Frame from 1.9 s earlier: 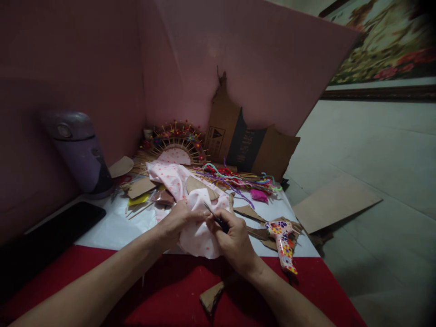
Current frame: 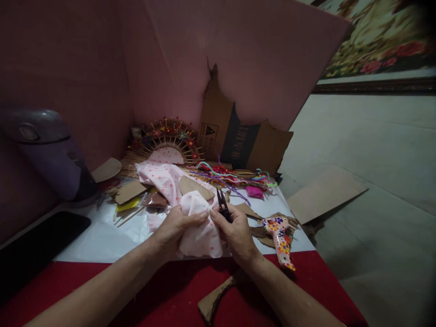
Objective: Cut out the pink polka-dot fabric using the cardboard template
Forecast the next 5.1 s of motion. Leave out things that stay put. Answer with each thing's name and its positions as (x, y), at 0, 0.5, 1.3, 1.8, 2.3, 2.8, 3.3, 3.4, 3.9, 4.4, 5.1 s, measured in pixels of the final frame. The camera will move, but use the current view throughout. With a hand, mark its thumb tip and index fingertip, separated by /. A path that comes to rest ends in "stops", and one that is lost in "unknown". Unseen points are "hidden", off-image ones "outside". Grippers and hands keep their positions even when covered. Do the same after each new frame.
pink polka-dot fabric piece: (200, 226) (195, 226) (206, 224) (205, 225) (202, 228) (201, 223) (190, 212) (190, 211) (189, 212) (187, 210) (176, 200)
black thread snips: (223, 207) (221, 208) (232, 202) (231, 202) (228, 205) (227, 204) (218, 211) (218, 211) (219, 210) (216, 211) (212, 224)
left hand: (211, 215)/(209, 211) (200, 204)/(200, 198) (210, 220)/(213, 204) (212, 222)/(214, 211) (214, 223)/(215, 216) (211, 216)/(212, 211) (201, 204)/(199, 200) (201, 203)/(198, 200) (199, 202)/(194, 197) (195, 200)/(191, 195) (182, 190)/(178, 184)
right hand: (211, 211)/(215, 217) (210, 212)/(212, 220) (219, 205)/(219, 206) (218, 207)/(218, 208) (214, 210)/(218, 215) (220, 203)/(218, 213) (204, 218)/(210, 220) (204, 218)/(210, 221) (207, 215)/(210, 218) (216, 208)/(208, 221) (217, 208)/(200, 230)

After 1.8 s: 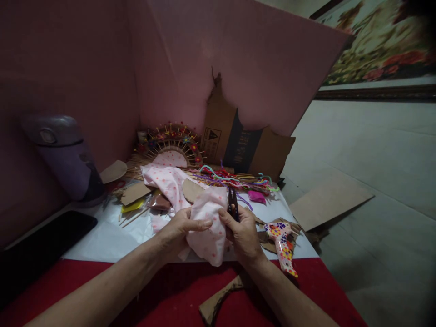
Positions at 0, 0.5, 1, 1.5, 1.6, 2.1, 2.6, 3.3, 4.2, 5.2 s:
pink polka-dot fabric piece: (208, 227) (205, 230) (203, 225) (193, 214) (193, 214) (192, 214) (190, 212) (180, 202) (173, 197) (179, 198)
black thread snips: (233, 205) (230, 208) (229, 207) (221, 214) (221, 214) (222, 213) (218, 214) (214, 226) (211, 231) (215, 225)
left hand: (215, 224)/(217, 214) (216, 225)/(217, 218) (214, 218)/(214, 214) (204, 206)/(202, 203) (204, 206)/(201, 203) (202, 204)/(197, 200) (198, 202)/(194, 197) (186, 193)/(182, 187) (176, 187)/(172, 181) (183, 187)/(179, 184)
right hand: (221, 209)/(221, 211) (217, 212)/(221, 218) (223, 206)/(220, 216) (207, 220)/(212, 223) (207, 220)/(212, 223) (210, 218)/(212, 220) (218, 211)/(210, 224) (219, 211)/(203, 232) (214, 212)/(203, 241) (215, 210)/(208, 233)

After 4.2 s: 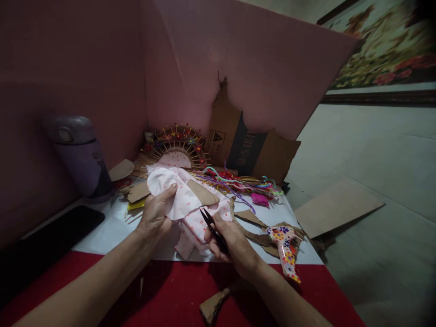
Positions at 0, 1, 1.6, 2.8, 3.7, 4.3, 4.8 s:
pink polka-dot fabric piece: (177, 195) (183, 197) (186, 198) (188, 200) (189, 202) (193, 207) (201, 228)
black thread snips: (214, 231) (218, 225) (217, 224) (218, 227) (223, 217) stops
left hand: (180, 187)/(177, 180) (188, 187)/(184, 183) (189, 189)/(186, 185) (194, 192)/(190, 186) (194, 194)/(186, 185) (201, 199)/(196, 197) (214, 210)/(212, 210)
right hand: (217, 212)/(205, 240) (218, 210)/(211, 233) (220, 209)/(211, 233) (223, 209)/(210, 235) (211, 221)/(213, 226) stops

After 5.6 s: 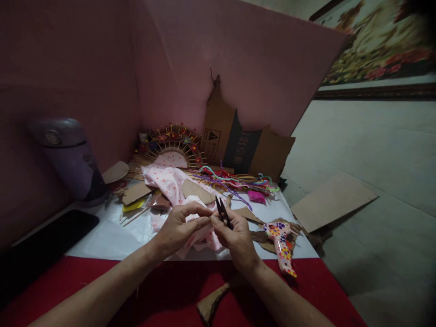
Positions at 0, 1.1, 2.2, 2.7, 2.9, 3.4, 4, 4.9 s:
black thread snips: (223, 213) (220, 216) (219, 219) (219, 222) (217, 223) (210, 230) (214, 227) (223, 209)
left hand: (212, 219)/(214, 217) (208, 216)/(208, 206) (210, 216)/(207, 208) (208, 213)/(208, 211) (209, 214)/(208, 212) (209, 217)/(211, 211) (210, 217)/(210, 209) (217, 238)/(218, 209)
right hand: (212, 217)/(213, 224) (211, 219)/(211, 224) (212, 223)/(212, 227) (211, 226)/(210, 227) (211, 227)/(210, 229) (206, 232)/(204, 238) (206, 226)/(206, 236) (215, 215)/(215, 223)

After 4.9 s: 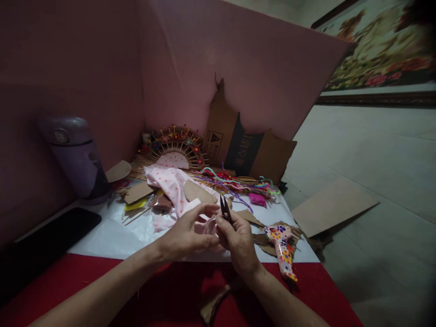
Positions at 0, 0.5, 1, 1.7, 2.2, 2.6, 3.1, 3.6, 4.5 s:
pink polka-dot fabric piece: (204, 227) (197, 220) (193, 216) (195, 210) (195, 212) (194, 215) (188, 196) (183, 193) (180, 197)
black thread snips: (225, 211) (239, 209) (223, 217) (228, 206) (218, 215) (219, 215) (222, 220) (216, 227) (213, 230)
left hand: (219, 239)/(221, 211) (205, 213)/(208, 205) (197, 200)/(195, 197) (196, 205)/(195, 197) (197, 199)/(192, 197) (203, 203)/(198, 199) (191, 182)/(187, 181) (184, 183)/(181, 181) (179, 184)/(175, 182)
right hand: (217, 216)/(217, 224) (227, 206)/(225, 217) (208, 224)/(216, 228) (216, 211)/(218, 215) (207, 222)/(213, 225) (207, 220)/(210, 225) (230, 200)/(215, 222) (216, 210)/(211, 230) (214, 212)/(207, 235)

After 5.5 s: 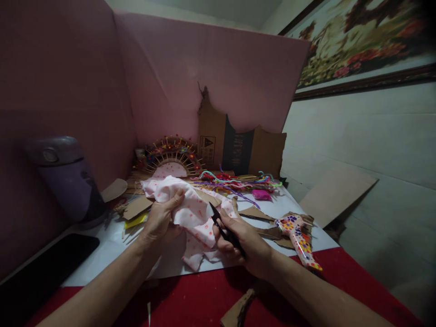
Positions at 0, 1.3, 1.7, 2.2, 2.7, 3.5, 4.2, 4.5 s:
pink polka-dot fabric piece: (186, 203) (187, 205) (187, 204) (188, 201) (190, 200) (195, 208) (187, 202) (197, 214)
black thread snips: (224, 229) (225, 227) (225, 225) (225, 225) (227, 223) (228, 221) (224, 214) (238, 204)
left hand: (188, 189)/(185, 191) (189, 190)/(184, 193) (188, 190)/(184, 191) (188, 191)/(185, 189) (189, 191)/(187, 189) (189, 193)/(188, 188) (183, 190)/(182, 186) (196, 202)/(196, 199)
right hand: (221, 210)/(215, 235) (219, 212)/(218, 232) (222, 210)/(222, 231) (219, 214)/(219, 231) (223, 209)/(222, 227) (226, 206)/(221, 226) (225, 206)/(227, 227) (227, 204)/(228, 216)

